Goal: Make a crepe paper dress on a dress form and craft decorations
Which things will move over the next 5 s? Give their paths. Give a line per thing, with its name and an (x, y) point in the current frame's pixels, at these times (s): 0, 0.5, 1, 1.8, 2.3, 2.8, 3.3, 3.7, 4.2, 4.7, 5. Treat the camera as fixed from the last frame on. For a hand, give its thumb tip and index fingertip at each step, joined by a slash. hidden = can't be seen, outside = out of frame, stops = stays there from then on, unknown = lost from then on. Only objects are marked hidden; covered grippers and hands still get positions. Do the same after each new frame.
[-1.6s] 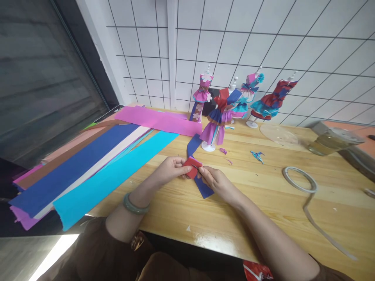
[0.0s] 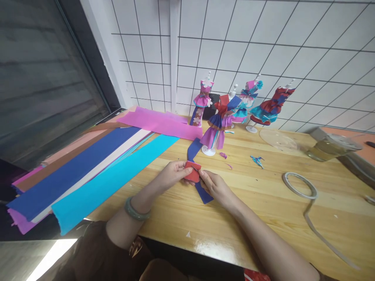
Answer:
left hand: (195, 169)/(199, 167) (195, 173)/(194, 177) (195, 173)/(194, 175) (195, 172)/(194, 176) (197, 173)/(195, 174) (197, 173)/(193, 176) (198, 172)/(194, 175) stops

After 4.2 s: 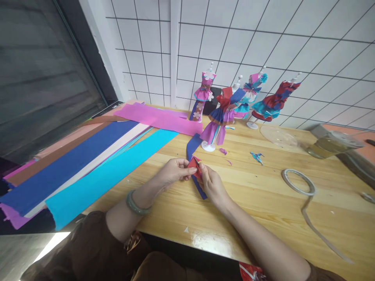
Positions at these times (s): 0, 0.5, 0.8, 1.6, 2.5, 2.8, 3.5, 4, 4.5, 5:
folded red crepe paper piece: (195, 166) (196, 166) (197, 167) (197, 168) (197, 169) (198, 170) (197, 170) (197, 172) stops
left hand: (198, 169)/(194, 172) (196, 165)/(194, 169) (197, 166)/(195, 171) (196, 166)/(194, 171) (197, 167)/(196, 166) (197, 167)/(195, 164) (197, 167)/(195, 166) (197, 168)/(195, 169) stops

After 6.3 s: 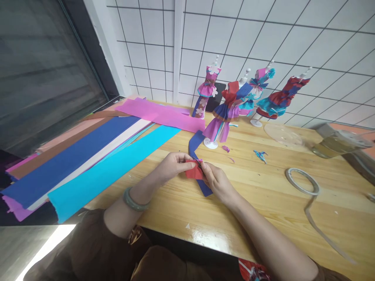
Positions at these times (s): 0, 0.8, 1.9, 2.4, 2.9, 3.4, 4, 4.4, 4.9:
folded red crepe paper piece: (195, 171) (191, 167) (192, 166) (192, 165) (192, 163) stops
left hand: (197, 165)/(196, 166) (194, 162)/(190, 156) (198, 166)/(197, 165) (197, 165)/(196, 165) (196, 164)/(196, 164) (195, 162)/(194, 156) (195, 162)/(193, 154) (196, 163)/(195, 158) (196, 163)/(195, 157)

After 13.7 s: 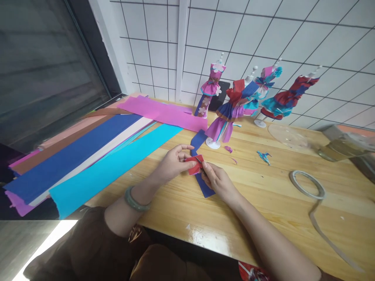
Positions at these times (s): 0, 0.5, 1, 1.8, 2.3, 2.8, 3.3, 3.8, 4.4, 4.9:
left hand: (197, 163)/(194, 149) (197, 163)/(195, 150) (196, 162)/(194, 149) (198, 162)/(194, 152) (199, 161)/(194, 152) (201, 162)/(195, 154) (203, 163)/(198, 156) stops

